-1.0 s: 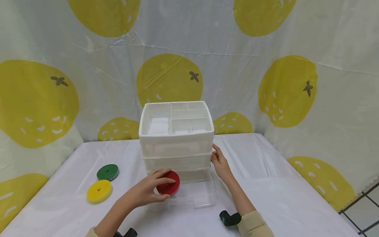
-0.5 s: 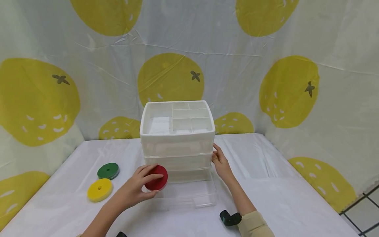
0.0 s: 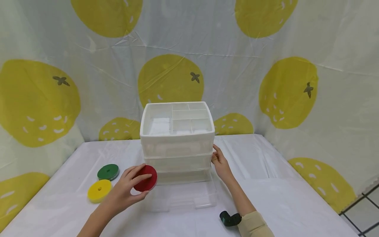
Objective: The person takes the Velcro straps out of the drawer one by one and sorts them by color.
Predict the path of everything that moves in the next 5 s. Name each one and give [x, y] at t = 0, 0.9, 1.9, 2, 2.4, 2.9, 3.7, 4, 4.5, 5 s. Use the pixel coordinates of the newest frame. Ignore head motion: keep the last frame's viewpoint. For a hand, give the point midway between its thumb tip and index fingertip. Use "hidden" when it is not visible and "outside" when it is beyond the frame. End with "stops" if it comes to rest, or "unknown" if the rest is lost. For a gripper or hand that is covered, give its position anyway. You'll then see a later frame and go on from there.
red Velcro strap roll: [144, 178] [111, 187] [91, 203] [91, 205] [89, 210] [89, 215] stops
left hand: [153, 187] [119, 194] [99, 204] [100, 206] [99, 211] [101, 216] [102, 213] [107, 208] [116, 201] [127, 194]

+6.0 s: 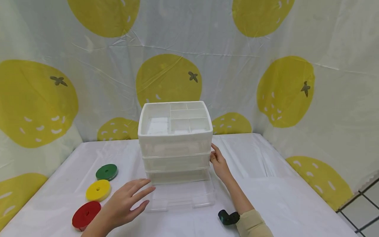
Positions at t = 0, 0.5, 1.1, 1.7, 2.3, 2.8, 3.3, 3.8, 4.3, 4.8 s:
clear plastic drawer: [179, 192] [179, 192] [179, 192] [179, 192] [180, 191] [179, 189] [179, 185] [178, 180] [178, 176] [178, 175]
left hand: [157, 197] [166, 202] [171, 205] [170, 205] [171, 204] [170, 198] [170, 191] [171, 181] [171, 175] [171, 174]

